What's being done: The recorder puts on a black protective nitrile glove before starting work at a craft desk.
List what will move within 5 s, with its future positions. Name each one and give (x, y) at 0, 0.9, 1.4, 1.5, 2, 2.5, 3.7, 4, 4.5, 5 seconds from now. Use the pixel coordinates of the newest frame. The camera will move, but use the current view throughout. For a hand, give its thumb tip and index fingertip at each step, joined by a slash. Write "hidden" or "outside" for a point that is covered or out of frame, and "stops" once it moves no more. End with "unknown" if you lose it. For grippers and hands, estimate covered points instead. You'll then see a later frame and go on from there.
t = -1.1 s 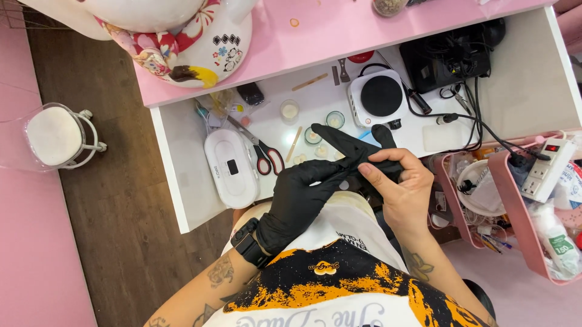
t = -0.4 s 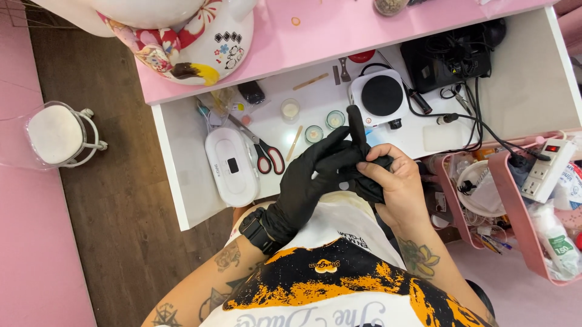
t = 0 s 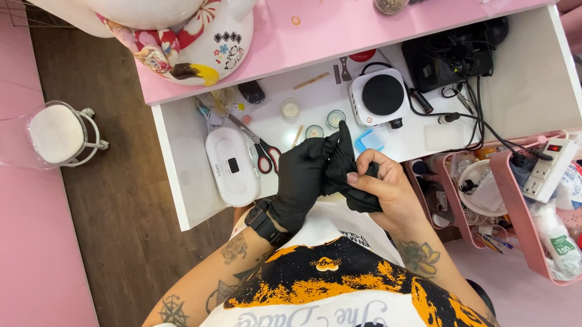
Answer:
black nitrile glove: (346, 171) (354, 183) (354, 160) (354, 159) (349, 139) (333, 126) (333, 132) (356, 117) (362, 108) (328, 107)
left hand: (331, 150)/(335, 150) (345, 149)/(349, 144) (309, 138)/(310, 138) (287, 128)/(292, 131) (269, 130)/(275, 144) (346, 128)/(334, 108) (318, 133)/(313, 122) (322, 100)/(296, 83) (355, 91)/(342, 82) (343, 121)/(340, 108)
right hand: (352, 178)/(364, 174) (361, 187)/(364, 169) (365, 173)/(369, 160) (378, 166)/(385, 149) (392, 141)/(396, 116) (386, 92)/(343, 87) (350, 123)/(354, 121) (369, 102)/(358, 89) (376, 95)/(370, 92) (355, 132)/(354, 127)

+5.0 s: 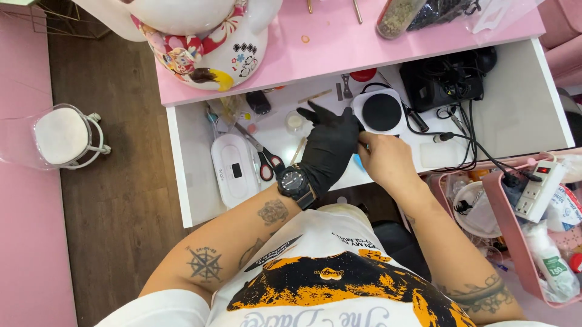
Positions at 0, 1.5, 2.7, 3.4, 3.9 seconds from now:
black nitrile glove: (335, 120) (351, 132) (371, 136) (368, 146) (356, 146)
left hand: (349, 134)/(346, 122) (363, 189)/(376, 141) (389, 177)/(374, 136) (357, 194)/(354, 185) (373, 179)/(350, 176)
right hand: (359, 145)/(358, 141) (339, 134)/(338, 111) (379, 109)/(353, 97) (375, 119)/(363, 113) (333, 146)/(338, 124)

